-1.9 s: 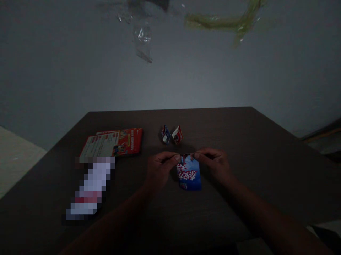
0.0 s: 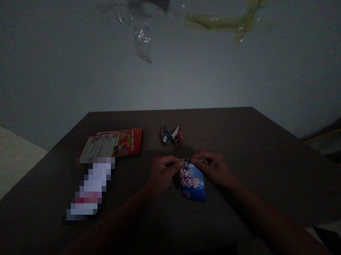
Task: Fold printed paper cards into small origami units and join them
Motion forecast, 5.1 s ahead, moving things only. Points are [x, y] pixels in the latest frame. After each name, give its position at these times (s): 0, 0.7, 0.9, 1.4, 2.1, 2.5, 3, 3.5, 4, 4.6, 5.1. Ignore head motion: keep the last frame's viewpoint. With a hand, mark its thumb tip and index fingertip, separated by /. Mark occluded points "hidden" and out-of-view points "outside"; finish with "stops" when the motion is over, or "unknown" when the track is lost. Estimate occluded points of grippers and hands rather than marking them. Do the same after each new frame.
blue printed paper card: [192, 181] [196, 183] [195, 181] [194, 182] [195, 181] [193, 178] [188, 171] [190, 174] stops
left hand: [184, 163]/[185, 165] [187, 163]/[188, 166] [187, 163]/[188, 167] [187, 164]/[188, 169] [189, 165]/[189, 171] [187, 162]/[186, 168] [181, 157]/[181, 164] [184, 159]/[182, 166] [185, 159]/[182, 167] stops
right hand: [192, 161]/[191, 165] [192, 162]/[192, 165] [192, 160]/[192, 164] [191, 161]/[188, 164] [191, 161]/[191, 164] [190, 157]/[189, 161] [183, 152]/[183, 155] [185, 154]/[185, 156] stops

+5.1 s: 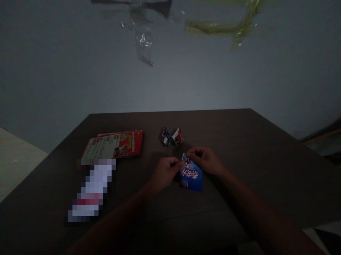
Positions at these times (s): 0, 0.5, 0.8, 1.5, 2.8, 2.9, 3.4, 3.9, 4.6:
left hand: [185, 161]/[182, 171] [180, 165]/[177, 174] [180, 164]/[181, 166] [180, 168]/[180, 162] [180, 175]/[180, 163] [180, 175]/[180, 163] [181, 178]/[180, 163] [182, 188]/[181, 163] [181, 175]/[177, 161]
right hand: [187, 155]/[188, 158] [184, 161]/[184, 162] stops

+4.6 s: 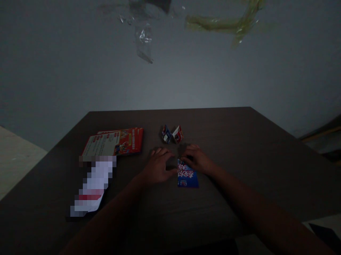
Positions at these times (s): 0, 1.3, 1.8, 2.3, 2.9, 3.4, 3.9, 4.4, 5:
blue printed paper card: [187, 174] [178, 168] [178, 169] [179, 169] [179, 161] [179, 158] [179, 158] [181, 159] [179, 166]
left hand: [181, 172]/[177, 158] [173, 150]/[174, 156] [174, 151]/[174, 156] [175, 150]/[174, 156] [180, 157]/[173, 145] [184, 168]/[176, 142] [183, 167]/[175, 142] [185, 170]/[179, 144] [178, 157]/[181, 153]
right hand: [182, 159]/[183, 160] [187, 150]/[191, 159] [186, 152]/[186, 159] [185, 153]/[186, 158] [187, 149]/[187, 155] [187, 149]/[187, 155] [188, 149]/[188, 157] [188, 151]/[187, 157] [187, 159]/[189, 162]

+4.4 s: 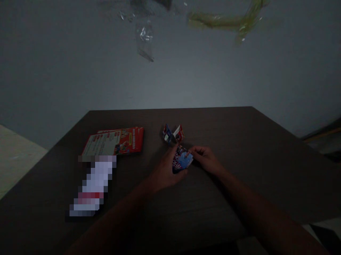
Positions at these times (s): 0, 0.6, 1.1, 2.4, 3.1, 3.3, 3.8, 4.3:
blue printed paper card: [182, 159] [180, 167] [181, 163] [177, 160] [178, 159] [178, 159] [178, 161] [178, 161]
left hand: [185, 171]/[179, 144] [179, 157]/[182, 153] [181, 161]/[182, 147] [189, 183]/[190, 180] [185, 177]/[188, 176] [184, 173]/[184, 178] [188, 179]/[190, 180] [181, 173]/[180, 179]
right hand: [189, 151]/[188, 157] [188, 159]/[190, 162] [187, 161]/[189, 162] [186, 167]/[185, 165] [187, 165]/[187, 164] [188, 166]/[188, 164] stops

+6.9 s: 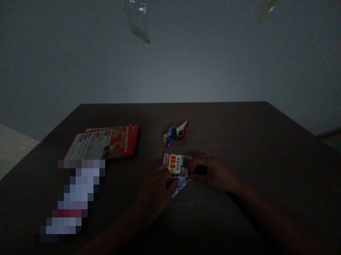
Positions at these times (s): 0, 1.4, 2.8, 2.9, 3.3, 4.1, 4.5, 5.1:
left hand: [175, 179]/[173, 186] [174, 179]/[168, 183] [175, 179]/[175, 181] [175, 180]/[174, 182] [177, 178]/[175, 180] [179, 187]/[175, 179] [179, 193]/[175, 179] [179, 191]/[175, 179]

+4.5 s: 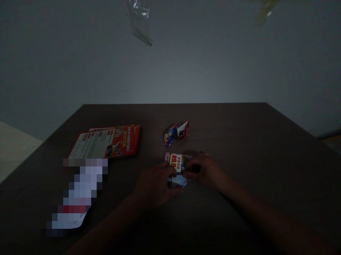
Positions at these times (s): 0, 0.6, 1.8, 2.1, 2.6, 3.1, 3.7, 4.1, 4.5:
blue printed paper card: [177, 171] [178, 171] [177, 166] [177, 166] [177, 166] [176, 166] [176, 166] [177, 166] [177, 163]
left hand: [180, 191]/[176, 178] [180, 189]/[175, 178] [176, 190]/[176, 176] [177, 191]/[176, 175] [177, 191]/[176, 176] [178, 193]/[173, 173] [173, 187]/[174, 167] [174, 186]/[176, 174] [174, 180]/[176, 180]
right hand: [186, 175]/[186, 171] [185, 175]/[186, 171] [184, 192]/[179, 187] [190, 181]/[186, 180] [197, 168]/[193, 167] [192, 176]/[186, 169] [192, 179]/[185, 173] [192, 178]/[185, 172] [191, 174]/[186, 171]

